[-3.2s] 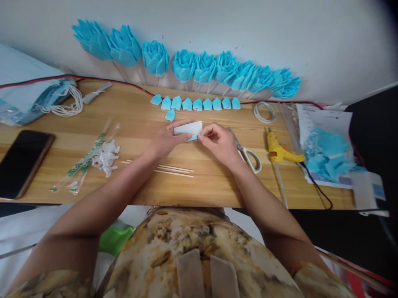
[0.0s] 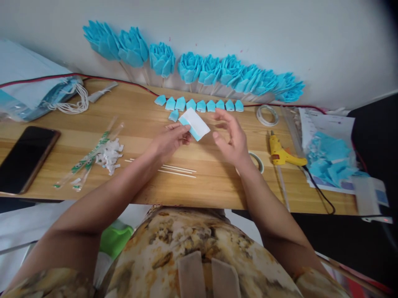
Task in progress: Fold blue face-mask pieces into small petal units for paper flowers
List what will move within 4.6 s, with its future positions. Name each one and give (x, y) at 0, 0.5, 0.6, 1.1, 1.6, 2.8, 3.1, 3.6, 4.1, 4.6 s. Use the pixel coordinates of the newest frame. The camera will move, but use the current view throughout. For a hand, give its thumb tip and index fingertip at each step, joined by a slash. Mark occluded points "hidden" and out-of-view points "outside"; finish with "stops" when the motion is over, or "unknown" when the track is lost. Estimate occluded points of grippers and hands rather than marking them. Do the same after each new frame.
blue and white face-mask piece: (195, 124) (196, 126) (196, 125) (196, 126) (197, 128) (199, 128) (199, 130) (200, 127) (203, 129) (203, 137)
left hand: (194, 126)/(189, 131) (197, 130)/(192, 136) (197, 130)/(191, 137) (196, 131)/(193, 136) (197, 133)/(194, 138) (200, 135)/(195, 141) (198, 132)/(193, 139) (200, 133)/(194, 138) (201, 133)/(195, 141) (201, 138)/(196, 145)
right hand: (210, 134)/(211, 112) (200, 141)/(197, 141) (201, 139)/(199, 139) (201, 141)/(198, 132) (203, 139)/(197, 140) (203, 134)/(205, 122) (201, 139)/(197, 126) (200, 138)/(198, 126) (203, 134)/(201, 133) (207, 132)/(209, 131)

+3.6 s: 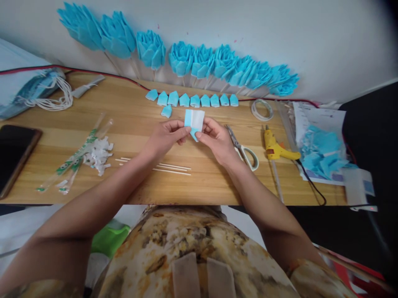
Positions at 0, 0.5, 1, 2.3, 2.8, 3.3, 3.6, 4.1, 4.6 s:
blue and white face-mask piece: (194, 123) (196, 124) (197, 133) (191, 135) stops
left hand: (194, 128)/(188, 134) (195, 129)/(189, 137) (195, 134)/(190, 142) (192, 129)/(187, 138) (195, 128)/(189, 138) (190, 123)/(186, 131) (190, 126)/(188, 132) (191, 125)/(187, 136) (192, 126)/(188, 135)
right hand: (194, 134)/(192, 121) (196, 130)/(195, 128) (201, 127)/(203, 126) (199, 133)/(196, 134) (198, 134)/(195, 134) (203, 124)/(198, 126) (194, 134)/(194, 136) (191, 135)/(194, 137) (191, 135)/(195, 138)

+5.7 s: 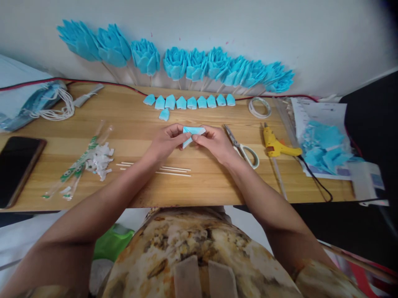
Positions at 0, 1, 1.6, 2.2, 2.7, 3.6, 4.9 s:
blue and white face-mask piece: (192, 133) (190, 134) (187, 134) (188, 134) (188, 133) (192, 133) (186, 126)
left hand: (194, 134)/(187, 137) (193, 132)/(184, 136) (191, 131)/(183, 135) (192, 131)/(184, 137) (190, 130)/(184, 135) (194, 133)/(186, 137) (189, 127)/(181, 132)
right hand: (191, 136)/(196, 139) (190, 136)/(192, 139) (194, 131)/(196, 137) (192, 132)/(196, 138) (198, 125)/(199, 132) (191, 135)/(197, 140) (189, 135)/(187, 135)

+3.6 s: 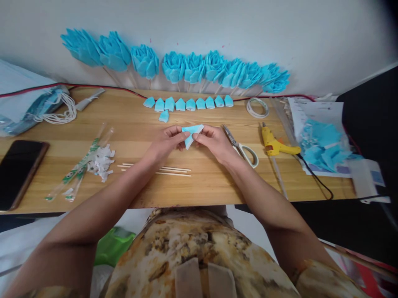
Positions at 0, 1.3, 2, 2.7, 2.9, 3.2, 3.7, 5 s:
blue and white face-mask piece: (192, 133) (186, 126) (188, 127) (191, 128) (191, 127) (189, 129) (189, 134) (186, 131)
right hand: (191, 135)/(197, 140) (188, 135)/(186, 136) (189, 134)/(192, 121) (192, 132)/(199, 137) (193, 132)/(199, 137) (191, 134)/(198, 139) (194, 132)/(196, 132) (198, 131)/(186, 131)

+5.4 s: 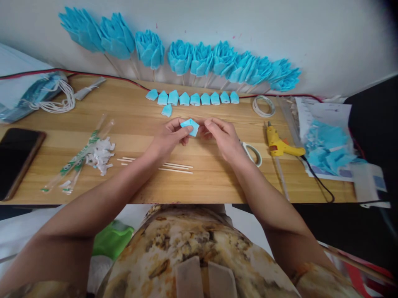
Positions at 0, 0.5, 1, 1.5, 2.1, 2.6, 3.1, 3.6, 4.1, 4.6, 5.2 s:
small white tape piece: hidden hidden hidden hidden hidden hidden hidden (235, 131) (235, 130) (200, 132) (199, 133)
left hand: (194, 128)/(189, 131) (194, 129)/(190, 132) (192, 126)/(188, 129) (195, 128)/(189, 132) (197, 128)/(192, 132) (196, 131)/(190, 132) (191, 127)/(187, 132) (193, 128)/(188, 131) (198, 135)/(191, 137) stops
right hand: (203, 120)/(197, 125) (194, 131)/(200, 136) (199, 126)/(200, 133) (197, 129)/(201, 133) (199, 129)/(204, 133) (194, 131)/(197, 114) (252, 111)/(245, 107) (238, 132)/(234, 134) (240, 131)/(235, 132) (206, 136)/(198, 137) (203, 137)/(196, 137)

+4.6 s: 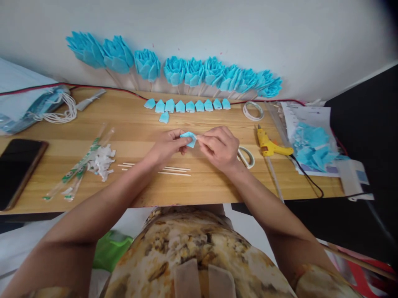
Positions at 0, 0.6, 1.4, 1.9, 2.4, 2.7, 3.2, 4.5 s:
blue and white face-mask piece: (190, 138) (189, 138) (191, 136) (191, 137) (192, 140) (196, 137) (193, 133) (200, 143)
left hand: (194, 140)/(188, 142) (195, 139)/(190, 141) (196, 137)/(190, 140) (197, 140)/(191, 141) (196, 142)/(192, 145) (197, 139)/(194, 141) (193, 137)/(188, 139) (204, 148)/(196, 151)
right hand: (201, 139)/(194, 141) (198, 141)/(192, 141) (202, 134)/(198, 123) (194, 139)/(190, 129) (193, 142)/(189, 134) (197, 138)/(192, 130) (195, 139)/(193, 133) (203, 136)/(203, 141)

